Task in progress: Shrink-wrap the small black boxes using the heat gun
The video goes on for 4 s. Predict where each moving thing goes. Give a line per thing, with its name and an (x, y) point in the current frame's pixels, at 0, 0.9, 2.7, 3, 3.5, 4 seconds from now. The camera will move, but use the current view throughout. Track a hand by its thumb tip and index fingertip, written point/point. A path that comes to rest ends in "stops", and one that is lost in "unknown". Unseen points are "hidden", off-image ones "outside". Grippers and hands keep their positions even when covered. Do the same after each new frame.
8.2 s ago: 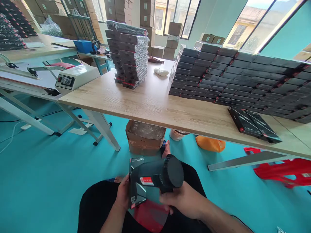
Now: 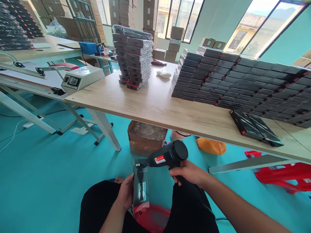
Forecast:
black heat gun: (170, 156) (164, 183) (183, 181) (181, 189) (189, 181) (184, 172)
small black cable box: (141, 187) (137, 184) hidden (132, 176) (133, 177) (141, 186)
left hand: (137, 173)/(143, 174) (131, 171)/(135, 168) unknown
right hand: (170, 173)/(170, 170) (167, 213)/(169, 214) (186, 200)/(180, 198) (183, 208)/(181, 210) (188, 196)/(183, 196) (185, 187)/(178, 187)

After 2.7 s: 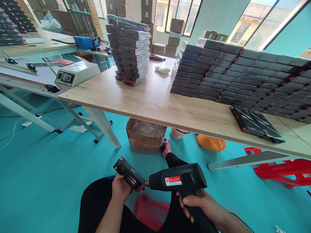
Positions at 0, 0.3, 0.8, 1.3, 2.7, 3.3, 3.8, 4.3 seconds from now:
black heat gun: (181, 179) (178, 187) (186, 179) (182, 170) (187, 164) (172, 170) (177, 162) (167, 191)
small black cable box: hidden (130, 174) (132, 175) (139, 183) (140, 172) (137, 173) (138, 172) (129, 185)
right hand: (183, 198)/(178, 196) (180, 206)/(178, 208) (186, 194)/(181, 194) (182, 185)/(176, 185) (188, 177)/(184, 178) (169, 193)/(168, 188) (178, 177)/(174, 176) (173, 215)/(173, 215)

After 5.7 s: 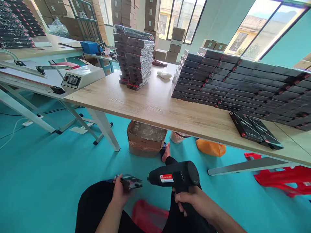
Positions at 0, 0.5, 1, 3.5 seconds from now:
black heat gun: (176, 177) (165, 186) (171, 168) (191, 178)
right hand: (174, 199)/(171, 197) (169, 208)/(167, 209) (166, 189)/(165, 185) (194, 192)/(187, 192)

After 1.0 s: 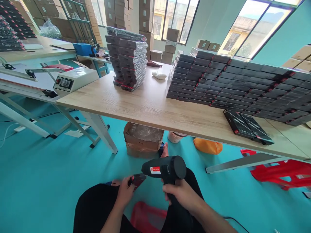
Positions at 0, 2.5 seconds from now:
black heat gun: (166, 169) (187, 178)
right hand: (162, 190)/(161, 186) (190, 192)/(184, 193)

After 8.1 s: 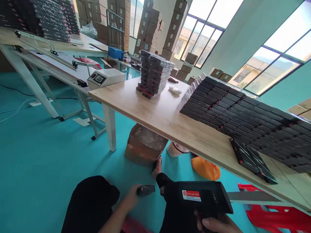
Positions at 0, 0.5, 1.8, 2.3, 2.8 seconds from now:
black heat gun: hidden (187, 195) hidden hidden (172, 211)
small black cable box: (146, 190) (145, 196) (131, 188) (133, 193) (130, 195)
left hand: (147, 193)/(147, 190) (148, 199)/(143, 200) (129, 179)/(131, 180) (137, 179)/(135, 179) (136, 179)/(131, 180)

